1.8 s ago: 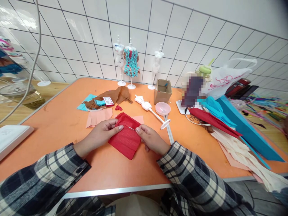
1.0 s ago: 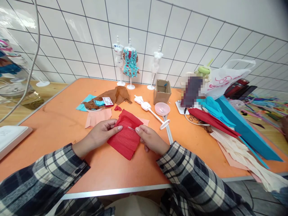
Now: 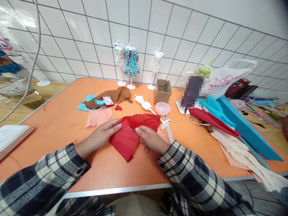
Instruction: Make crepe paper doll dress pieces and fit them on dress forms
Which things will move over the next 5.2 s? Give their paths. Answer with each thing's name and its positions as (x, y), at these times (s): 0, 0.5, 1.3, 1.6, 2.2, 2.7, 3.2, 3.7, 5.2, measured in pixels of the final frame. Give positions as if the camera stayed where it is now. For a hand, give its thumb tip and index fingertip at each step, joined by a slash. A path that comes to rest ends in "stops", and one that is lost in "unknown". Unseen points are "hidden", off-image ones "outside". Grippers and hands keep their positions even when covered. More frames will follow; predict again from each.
red crepe paper sheet: (128, 131) (128, 131) (123, 132) (122, 133) (126, 130) (128, 127) (128, 125) (128, 125) (135, 122)
small black-handled thread snips: (134, 130) (134, 129) (134, 131) (133, 135) (138, 135) (135, 133) (133, 132) stops
left hand: (125, 125)/(128, 124) (126, 125)/(129, 122) (119, 118)/(122, 119) (121, 119)/(124, 118) (124, 129)/(125, 115) (126, 133)/(127, 117) (126, 132)/(127, 116) (126, 133)/(126, 116) (129, 129)/(127, 119)

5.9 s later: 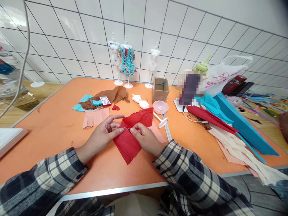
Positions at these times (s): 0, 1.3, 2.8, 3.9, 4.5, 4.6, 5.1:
red crepe paper sheet: (133, 121) (135, 119) (138, 126) stops
red crepe paper cut piece: hidden hidden (103, 112) (110, 101) stops
small black-handled thread snips: (128, 130) (127, 131) (136, 134) (132, 138) stops
small white printed box: (105, 100) (105, 100) (105, 100) (104, 103) (102, 102) (98, 98) (96, 108)
left hand: (126, 129)/(124, 118) (127, 132)/(125, 117) (99, 115)/(101, 112) (100, 105)/(104, 99) (106, 105)/(106, 99) (101, 100)/(102, 96) (97, 113)/(102, 103)
right hand: (130, 129)/(132, 133) (128, 131)/(131, 135) (132, 137)/(133, 136) (129, 142)/(129, 141) (127, 142)/(127, 140) (128, 141)/(128, 139) (129, 141)/(129, 139)

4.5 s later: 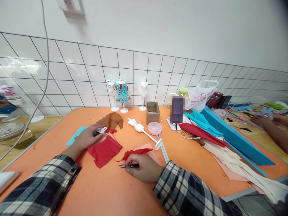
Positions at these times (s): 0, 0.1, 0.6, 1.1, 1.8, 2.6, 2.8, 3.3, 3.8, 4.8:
red crepe paper sheet: (136, 152) (136, 152) (136, 152) (136, 152) (132, 154) (117, 151) (115, 155) (112, 162) (125, 156) (112, 139)
small black-handled thread snips: (130, 166) (131, 164) (132, 164) (132, 165) (134, 163) (140, 147) (137, 145) (135, 147) (142, 140) (130, 162)
small white printed box: (101, 130) (97, 127) (96, 139) (108, 148) (99, 138) stops
left hand: (104, 133)/(105, 127) (100, 129)/(101, 124) (96, 143)/(101, 132) (110, 152)/(113, 144) (133, 170)/(136, 149) (115, 145)/(115, 145) (116, 148)/(117, 147) (113, 150)/(111, 150) (101, 180)/(103, 202) (118, 148)/(113, 143)
right hand: (126, 171)/(126, 169) (127, 170)/(127, 167) (128, 169)/(128, 167) (128, 169)/(128, 168) (131, 168)/(128, 169) (135, 147)/(132, 146) (127, 146)/(131, 140) (127, 158)/(133, 154) (133, 144)/(140, 144) (125, 152)/(125, 165)

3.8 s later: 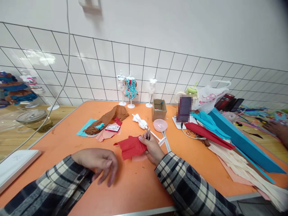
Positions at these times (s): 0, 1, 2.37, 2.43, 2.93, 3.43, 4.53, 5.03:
red crepe paper sheet: (131, 147) (121, 130) (123, 132) stops
small black-handled thread snips: (148, 134) (136, 153) (132, 147) stops
left hand: (112, 163)/(111, 183) (126, 139)/(121, 134) (130, 144)/(124, 140) (130, 144)/(124, 140) (129, 142)/(118, 145) (128, 140)/(124, 138) (128, 141)/(120, 146) (129, 143)/(126, 140)
right hand: (139, 136)/(145, 138) (132, 143)/(131, 155) stops

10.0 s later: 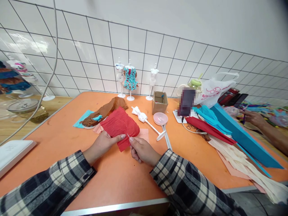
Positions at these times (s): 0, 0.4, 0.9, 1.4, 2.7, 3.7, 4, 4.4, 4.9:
red crepe paper sheet: (120, 126) (122, 128) (122, 128) (122, 129) (124, 131) (127, 131) stops
left hand: (127, 134)/(123, 130) (127, 136)/(125, 131) (127, 137)/(125, 132) (128, 138)/(126, 132) (129, 135)/(126, 120) (124, 129)/(125, 121) (126, 133)/(122, 118) (129, 131)/(121, 115) (128, 131)/(120, 116)

